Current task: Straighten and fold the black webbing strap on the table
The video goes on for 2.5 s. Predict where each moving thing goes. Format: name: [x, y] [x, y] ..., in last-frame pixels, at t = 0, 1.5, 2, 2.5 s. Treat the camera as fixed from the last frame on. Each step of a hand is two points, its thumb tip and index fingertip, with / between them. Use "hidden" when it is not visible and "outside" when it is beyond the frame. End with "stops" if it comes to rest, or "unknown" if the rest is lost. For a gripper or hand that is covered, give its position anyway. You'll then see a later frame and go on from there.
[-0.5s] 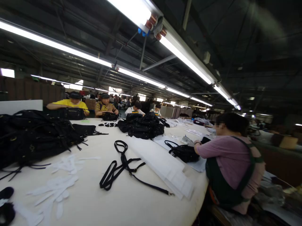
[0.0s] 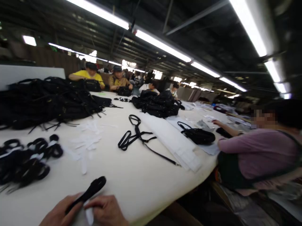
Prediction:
white wrapping strip: [89, 214] [81, 198] [79, 200] [81, 201]
right hand: [94, 211]/[83, 211] [84, 196]/[82, 198] [82, 194]/[81, 197] [80, 198]/[84, 180]

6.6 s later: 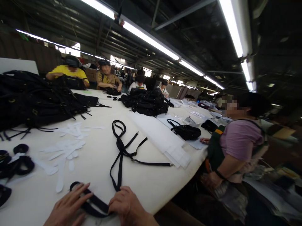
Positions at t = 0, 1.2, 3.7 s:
black webbing strap with metal clasps: [101, 205] [63, 217] [49, 215]
right hand: [116, 211]/[108, 212] [101, 178]/[86, 177] [115, 165]/[114, 166]

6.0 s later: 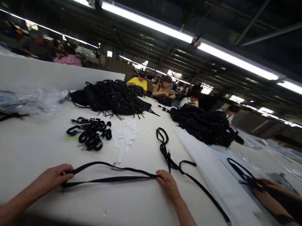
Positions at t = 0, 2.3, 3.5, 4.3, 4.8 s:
black webbing strap with metal clasps: [118, 178] [124, 180] [128, 197] [128, 205] [142, 200]
left hand: [76, 174]/[74, 175] [84, 171]/[89, 157] unknown
right hand: [158, 177]/[156, 177] [157, 182]/[154, 181] [147, 204]/[146, 201] [174, 204]/[172, 200] [168, 213]/[166, 209]

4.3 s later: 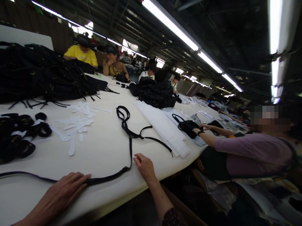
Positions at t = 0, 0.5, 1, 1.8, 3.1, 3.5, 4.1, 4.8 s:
black webbing strap with metal clasps: [93, 181] [109, 169] [99, 157] [103, 154] [98, 164] [97, 164] [95, 163] [73, 166]
right hand: [136, 158]/[134, 156] [133, 166]/[131, 164] [116, 169]/[112, 163] [111, 158]/[113, 159] unknown

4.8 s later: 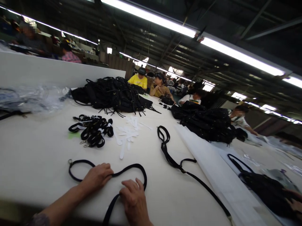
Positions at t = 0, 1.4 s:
black webbing strap with metal clasps: [120, 173] [119, 179]
left hand: [111, 174]/[113, 176] [92, 167]/[97, 165]
right hand: [124, 190]/[122, 193] [108, 177]/[110, 178]

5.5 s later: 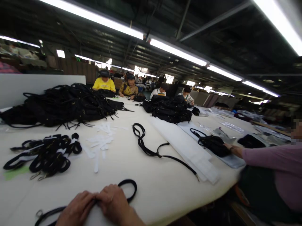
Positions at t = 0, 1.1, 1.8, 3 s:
black webbing strap with metal clasps: [97, 200] [96, 201] [93, 203] [82, 207]
left hand: [94, 202]/[98, 197] [93, 203]/[96, 199] [84, 216]/[96, 206] [59, 194]/[65, 178]
right hand: [97, 203]/[95, 198] [127, 195]/[129, 201] [110, 192]/[104, 189] [97, 203]/[96, 199]

